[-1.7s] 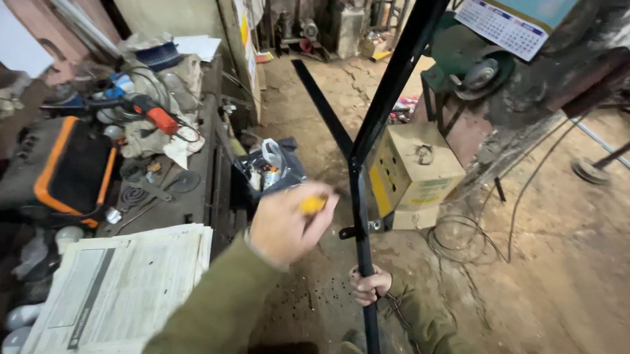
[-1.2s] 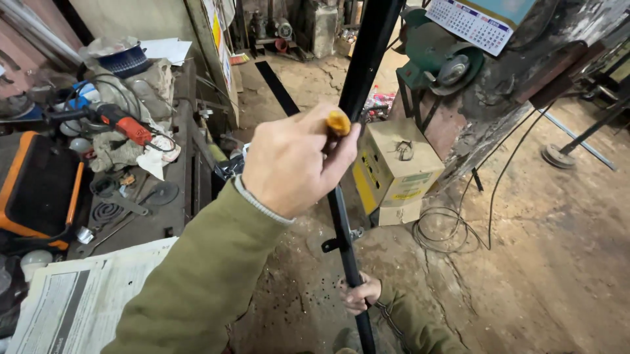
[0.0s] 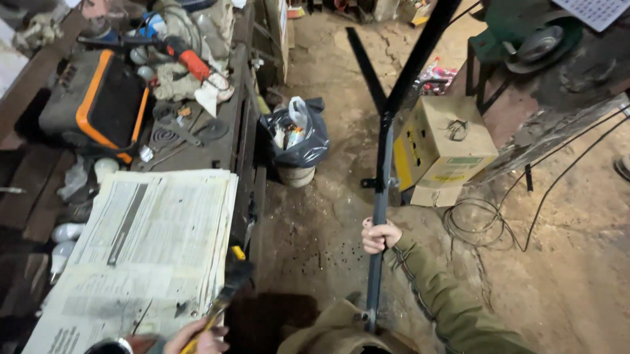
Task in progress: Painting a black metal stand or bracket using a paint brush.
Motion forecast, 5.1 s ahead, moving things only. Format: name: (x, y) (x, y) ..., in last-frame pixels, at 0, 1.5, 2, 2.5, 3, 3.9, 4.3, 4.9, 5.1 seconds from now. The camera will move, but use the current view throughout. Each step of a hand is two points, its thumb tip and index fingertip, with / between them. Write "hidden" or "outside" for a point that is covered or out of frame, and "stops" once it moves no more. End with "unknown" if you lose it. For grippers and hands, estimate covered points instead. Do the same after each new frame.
yellow-handled paint brush: (214, 315) outside outside outside outside (344, 119) (363, 82) (360, 104) (360, 105)
black Y-shaped metal stand: (384, 138) (408, 229) (407, 229) (404, 229) (367, 134) (336, 129) (342, 136) (345, 150) (346, 157)
left hand: (198, 320)/(216, 319) outside outside/(142, 353) outside outside (360, 117)/(352, 116) (379, 83)/(357, 91) (371, 103)/(353, 110) (373, 110)/(357, 116)
right hand: (372, 233)/(376, 231) (395, 187)/(408, 195) (395, 186)/(409, 192) (393, 186)/(406, 192) (365, 220)/(369, 223) (342, 226)/(348, 225) stops

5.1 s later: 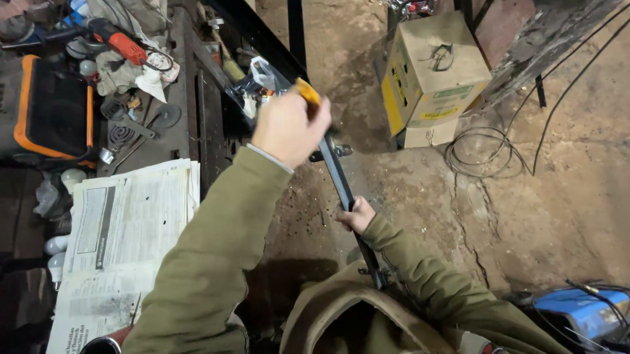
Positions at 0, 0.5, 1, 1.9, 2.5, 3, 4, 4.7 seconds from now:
yellow-handled paint brush: (312, 99) (317, 129) (329, 143) (337, 119) (316, 133) (309, 122) (338, 175) (338, 183)
black Y-shaped metal stand: (325, 143) (313, 106) (313, 111) (317, 93) (304, 103) (291, 100) (298, 118) (304, 115)
left hand: (326, 103)/(312, 111) (334, 130)/(321, 136) (342, 143)/(329, 143) (352, 121)/(337, 124) (327, 129)/(314, 139) (325, 119)/(306, 132) (326, 166)/(326, 149) (323, 172)/(322, 152)

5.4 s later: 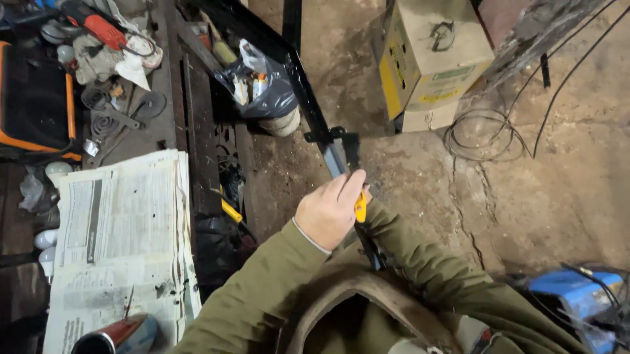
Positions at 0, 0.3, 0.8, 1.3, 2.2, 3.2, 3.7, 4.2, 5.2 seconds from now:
yellow-handled paint brush: (356, 182) (312, 207) (324, 158) (329, 123) (341, 136) (331, 169) (305, 104) (323, 187) (316, 197)
black Y-shaped metal stand: (305, 93) (335, 93) (355, 90) (347, 90) (364, 91) (360, 91) (350, 98) (344, 90) (354, 89)
left hand: (366, 191)/(362, 172) (312, 211)/(310, 203) (331, 166)/(329, 151) (342, 123)/(337, 126) (347, 150)/(341, 125) (334, 178)/(334, 155) (313, 106)/(306, 85) (330, 198)/(322, 181) (319, 208)/(315, 194)
right hand: (346, 182)/(335, 180) (345, 197)/(346, 195) (358, 201)/(355, 190) (355, 208)/(354, 194) (359, 209)/(362, 203) (359, 207)/(360, 199) (353, 208)/(351, 196) (350, 205)/(349, 194) (358, 202)/(350, 190)

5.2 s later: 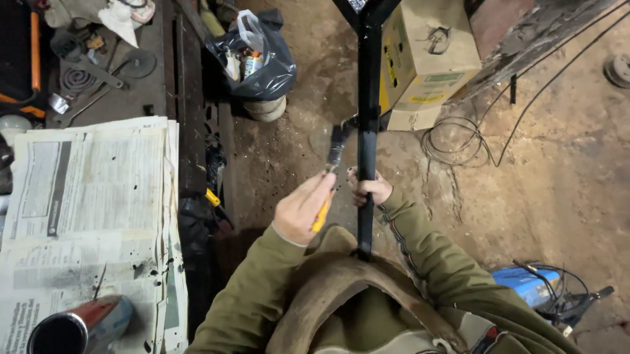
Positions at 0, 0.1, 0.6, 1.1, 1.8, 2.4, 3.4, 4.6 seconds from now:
yellow-handled paint brush: (330, 177) (320, 171) (295, 166) (292, 100) (281, 132) (330, 185) (382, 161) (364, 149)
black Y-shaped metal stand: (369, 74) (372, 75) (382, 74) (375, 90) (374, 83) (327, 72) (321, 77) (321, 70)
left hand: (331, 190)/(330, 174) (321, 188)/(318, 171) (295, 167)/(301, 159) (287, 89)/(296, 101) (273, 124)/(281, 131) (340, 189)/(328, 176) (395, 173)/(393, 153) (373, 149)/(374, 132)
right hand: (359, 190)/(352, 177) (360, 189)/(354, 177) (363, 193)/(357, 178) (358, 210)/(353, 194) (355, 203)/(350, 187) (335, 178)/(344, 179) (346, 172)/(345, 165) (338, 173)/(334, 167)

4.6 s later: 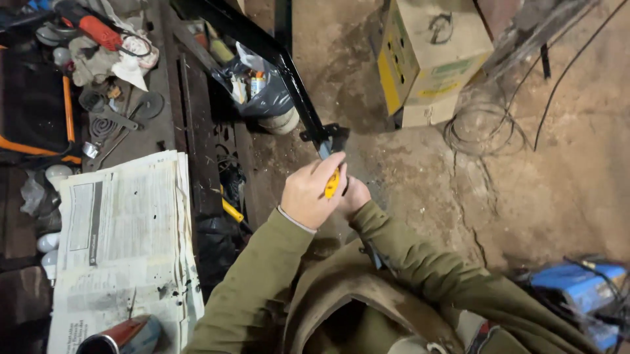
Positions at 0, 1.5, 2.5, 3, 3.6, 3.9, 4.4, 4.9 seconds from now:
yellow-handled paint brush: (335, 172) (265, 234) outside outside outside outside outside (109, 335)
black Y-shaped metal stand: (299, 94) (311, 85) (388, 148) (401, 194) (393, 196) (396, 193) (389, 100) (336, 107)
left hand: (344, 171)/(341, 155) (268, 237)/(268, 223) outside outside outside outside outside outside/(131, 344)
right hand: (329, 190)/(326, 184) (329, 190)/(332, 190) (371, 164)/(373, 169) (385, 165)/(388, 172) (374, 167)/(379, 171) (378, 165)/(383, 170) (382, 177)/(391, 182) (333, 208)/(342, 214)

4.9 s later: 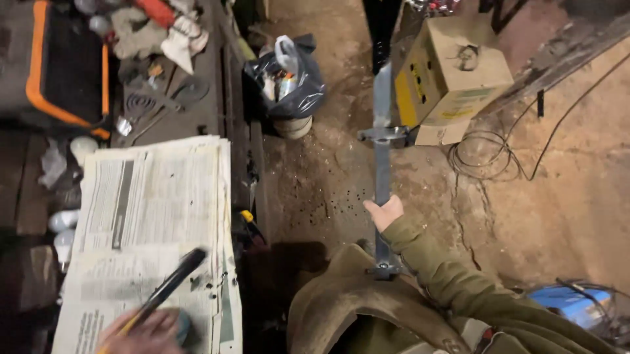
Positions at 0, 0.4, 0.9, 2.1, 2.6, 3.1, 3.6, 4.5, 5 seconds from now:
yellow-handled paint brush: (156, 299) (316, 141) (374, 117) (396, 174) (411, 154) (346, 109) (342, 74) (378, 193) (389, 188)
black Y-shaped metal stand: (382, 103) (372, 97) (355, 101) (344, 104) (336, 88) (358, 94) (370, 93) (366, 93) (362, 94)
left hand: (174, 321)/(175, 310) (317, 141)/(319, 137) (384, 121)/(377, 116) (399, 176)/(400, 155) (417, 150)/(411, 122) (363, 123)/(365, 112) (362, 87)/(362, 72) (382, 202)/(391, 181) (390, 206)/(401, 184)

